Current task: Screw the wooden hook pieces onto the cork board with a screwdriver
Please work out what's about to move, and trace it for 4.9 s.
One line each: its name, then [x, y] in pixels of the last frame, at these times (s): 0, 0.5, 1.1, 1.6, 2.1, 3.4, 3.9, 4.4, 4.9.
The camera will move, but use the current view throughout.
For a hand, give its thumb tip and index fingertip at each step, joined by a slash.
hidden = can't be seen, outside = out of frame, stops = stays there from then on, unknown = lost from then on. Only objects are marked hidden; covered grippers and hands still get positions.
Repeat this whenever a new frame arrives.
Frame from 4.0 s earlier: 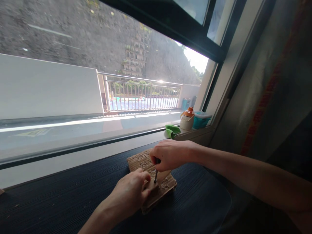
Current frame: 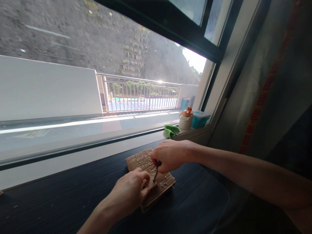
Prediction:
small black-handled screwdriver: [157, 169] [155, 168] [163, 205] [167, 216] [165, 212] [166, 213] [168, 215] [166, 206] [166, 211]
left hand: [150, 186]/[148, 189] [151, 185]/[149, 190] [154, 231]/[152, 223] outside/[139, 212] outside/[138, 217] outside/[137, 208] outside/[137, 210] stops
right hand: [161, 169]/[158, 168] [155, 165]/[155, 165] [157, 201]/[156, 195] [169, 220]/[161, 202] [172, 217]/[161, 200] [165, 214]/[160, 197] [174, 217]/[164, 202] [164, 212]/[161, 183] [170, 214]/[162, 195]

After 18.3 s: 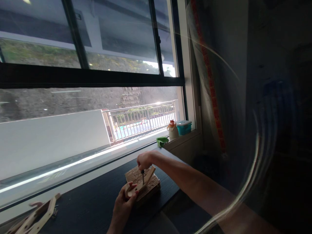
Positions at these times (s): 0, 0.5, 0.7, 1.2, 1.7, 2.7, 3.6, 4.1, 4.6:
left hand: [136, 190]/[132, 183] [136, 190]/[132, 183] [136, 191]/[132, 184] [136, 190]/[132, 183] [137, 190]/[133, 183] [137, 190]/[127, 177] [139, 196]/[144, 187] stops

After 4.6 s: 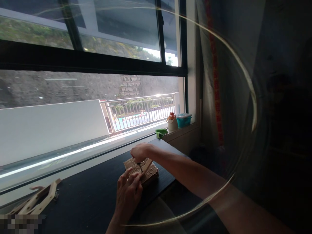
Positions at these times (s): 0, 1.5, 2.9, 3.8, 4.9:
right hand: [137, 162]/[136, 160] [138, 159]/[137, 159] [138, 160]/[141, 158] [138, 155]/[136, 155] [138, 153]/[140, 152]

